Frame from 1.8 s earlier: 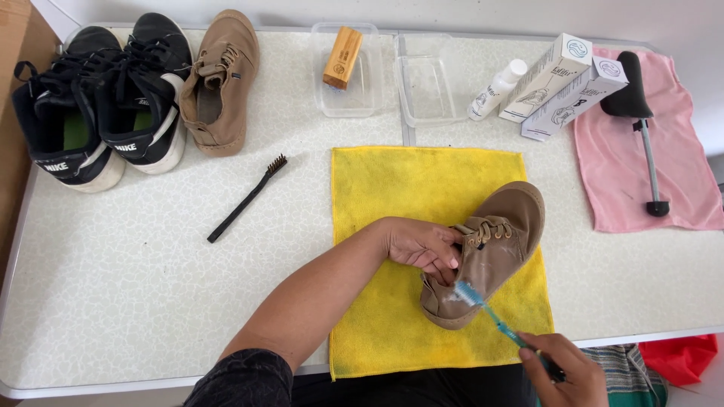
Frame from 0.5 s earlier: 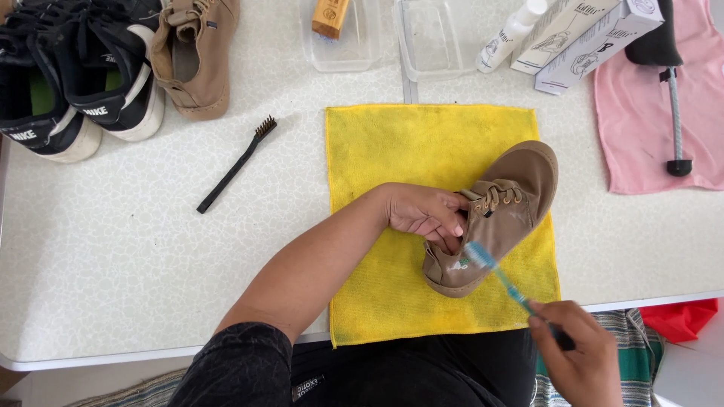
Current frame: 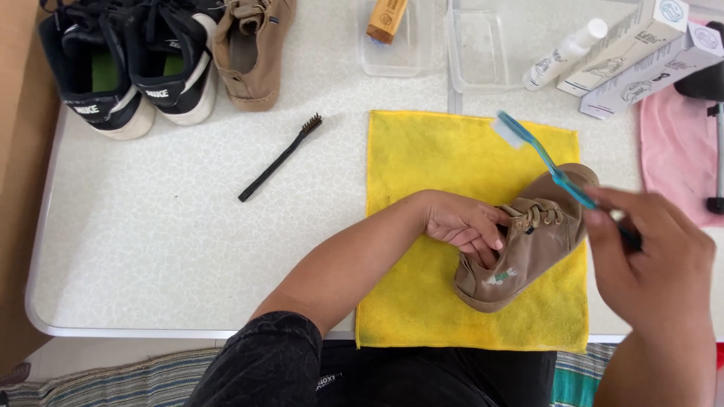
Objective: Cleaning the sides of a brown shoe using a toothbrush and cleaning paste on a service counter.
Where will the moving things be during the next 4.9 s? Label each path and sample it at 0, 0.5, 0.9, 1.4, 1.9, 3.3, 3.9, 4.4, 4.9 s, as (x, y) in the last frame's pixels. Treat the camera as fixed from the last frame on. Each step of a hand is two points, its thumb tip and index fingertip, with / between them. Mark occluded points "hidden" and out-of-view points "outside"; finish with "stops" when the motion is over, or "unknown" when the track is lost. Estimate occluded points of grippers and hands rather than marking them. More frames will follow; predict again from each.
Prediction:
brown canvas shoe: (527, 240) (519, 255) (522, 251) (526, 244) (526, 239) stops
blue toothbrush: (560, 176) (414, 56) (413, 60) (433, 62) (577, 269) (585, 275) (560, 303) (580, 304) (574, 299)
left hand: (498, 248)/(524, 242) (503, 251)/(529, 244) (505, 251)/(525, 247) (504, 249)/(525, 249) (495, 241)/(523, 241) (485, 241)/(515, 240) (484, 244)/(515, 241) (486, 244)/(516, 241) (479, 269)/(522, 249)
right hand: (593, 208)/(590, 191) (446, 61)/(432, 56) (463, 53)/(432, 58) (478, 53)/(460, 62) (609, 297)/(601, 279) (611, 309)/(605, 295) (579, 333)/(573, 321) (598, 336)/(595, 324) (596, 331)/(593, 319)

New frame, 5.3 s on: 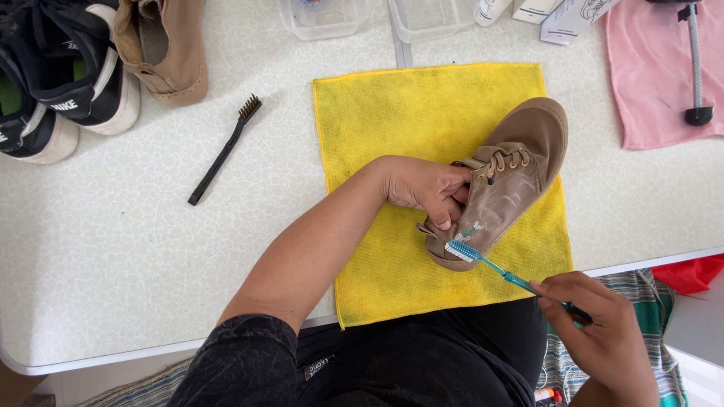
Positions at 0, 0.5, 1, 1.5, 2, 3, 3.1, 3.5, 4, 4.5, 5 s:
brown canvas shoe: (500, 185) (499, 187) (502, 187) (501, 187) (501, 188) (479, 201) (481, 200) (492, 182) (459, 186) (418, 172) (422, 172)
blue toothbrush: (512, 278) (552, 251) (563, 223) (515, 257) (526, 242) (361, 22) (356, 18) (354, 2) stops
yellow cloth: (440, 190) (440, 190) (440, 190) (440, 190) (440, 190) (440, 190) (440, 190) (440, 190) (445, 196) (401, 172) (402, 185)
left hand: (446, 231)/(496, 199) (446, 232)/(496, 199) (446, 233)/(497, 198) (446, 232)/(491, 204) (447, 233)/(491, 207) (457, 222)/(498, 197) (460, 219)/(496, 191) (455, 194)/(490, 185) (429, 242)/(445, 225) (432, 210)/(442, 196) (419, 195)/(433, 186)
right hand: (541, 301)/(533, 291) (580, 277)/(573, 264) (583, 254)/(581, 242) (543, 278)/(533, 266) (549, 266)/(541, 255) (395, 28)/(374, 18) (384, 33)/(370, 14) (562, 227)/(592, 203) (540, 283)/(544, 301) (452, 188)/(431, 190) (436, 272)/(426, 269)

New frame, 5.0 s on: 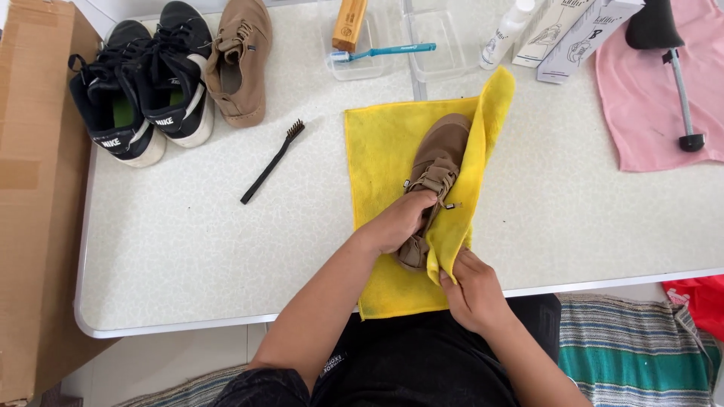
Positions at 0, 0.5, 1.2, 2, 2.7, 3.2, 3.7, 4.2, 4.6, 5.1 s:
brown canvas shoe: (432, 183) (418, 182) (423, 193) (433, 200) (436, 190) stops
yellow cloth: (416, 198) (409, 201) (408, 202) (428, 203) (449, 204) (449, 203) (451, 203) (448, 203) (452, 198) (452, 198)
left hand: (430, 201)/(443, 197) (427, 193)/(445, 190) (428, 189)/(450, 190) (427, 192)/(442, 200) (424, 197)/(415, 208) (426, 199)/(417, 209) (428, 200)/(411, 209) (431, 205)/(432, 212) (440, 225)/(439, 230) (430, 267)/(403, 226)
right hand: (445, 272)/(437, 271) (429, 246)/(414, 223) (453, 291)/(445, 275) (514, 277)/(521, 266) (568, 193)/(567, 185) (490, 253)/(491, 232) (511, 241)/(539, 209) (512, 149)/(526, 124) (521, 149)/(532, 126) (522, 148)/(532, 127)

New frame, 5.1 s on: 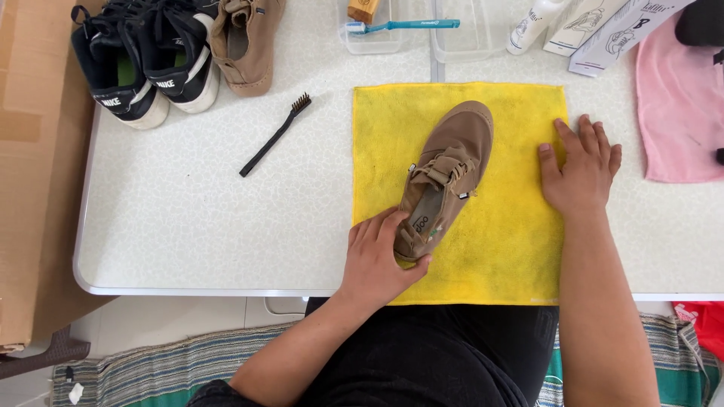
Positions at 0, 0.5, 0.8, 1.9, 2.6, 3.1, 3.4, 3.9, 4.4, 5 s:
brown canvas shoe: (446, 181) (429, 157) (469, 191) (437, 208) (443, 208) stops
blue toothbrush: (402, 25) (402, 25) (402, 25) (402, 25) (402, 25) (401, 25) (429, 19) (476, 66) (508, 142) (497, 133)
wooden block brush: (363, 9) (363, 9) (363, 9) (363, 9) (363, 9) (363, 9) (363, 9) (363, 9) (363, 9) outside
left hand: (428, 260)/(405, 215) (370, 168)/(360, 148) (394, 110)/(405, 108) (445, 139)/(454, 118) (446, 132)/(458, 118) (445, 127)/(457, 111) (442, 126)/(455, 111) (439, 125)/(453, 114) stops
right hand: (545, 145)/(559, 123) (549, 145)/(561, 124) (550, 146)/(561, 125) (552, 151)/(565, 130) (540, 95)/(545, 77) (433, 27)/(436, 24) (467, 20)/(466, 16) (514, 78)/(513, 72) (530, 155)/(533, 151) (366, 3)/outside

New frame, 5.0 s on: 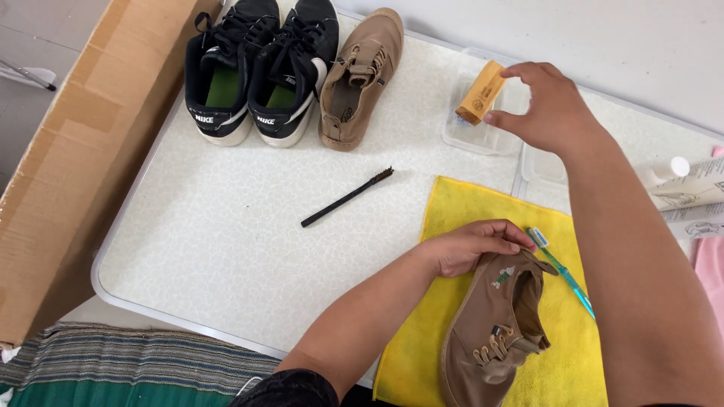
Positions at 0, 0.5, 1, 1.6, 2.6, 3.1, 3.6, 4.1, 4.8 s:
wooden block brush: (482, 92) (484, 95) (477, 110) (475, 100) (495, 111) (484, 104) (492, 105) (493, 107) (490, 119)
right hand: (487, 118)/(503, 74) (468, 117)/(485, 67) (468, 137)/(477, 87) (457, 120)/(485, 77) (483, 135)/(503, 100) (465, 132)/(489, 80) (478, 128)/(498, 80) (480, 126)/(498, 81) (488, 143)/(495, 102)

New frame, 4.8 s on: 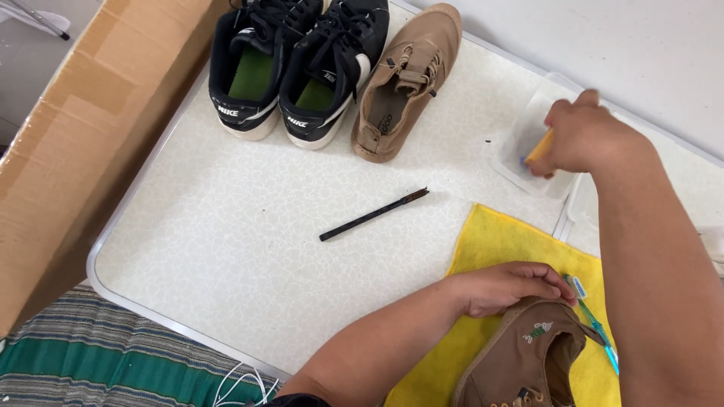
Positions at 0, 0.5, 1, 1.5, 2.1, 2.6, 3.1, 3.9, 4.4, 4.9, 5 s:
wooden block brush: (541, 146) (536, 142) (536, 141) (537, 126) (537, 129) (537, 125) (542, 126) (530, 126) (536, 125) (539, 137) (525, 126)
right hand: (539, 176)/(553, 129) (528, 174)/(545, 127) (526, 171)/(542, 125) (525, 157)/(533, 108) (522, 163)/(546, 104) (523, 154)/(549, 97) (529, 153)/(556, 103) (525, 157)/(533, 101) (533, 153)/(548, 102) (535, 164)/(554, 101) (515, 161)/(534, 104)

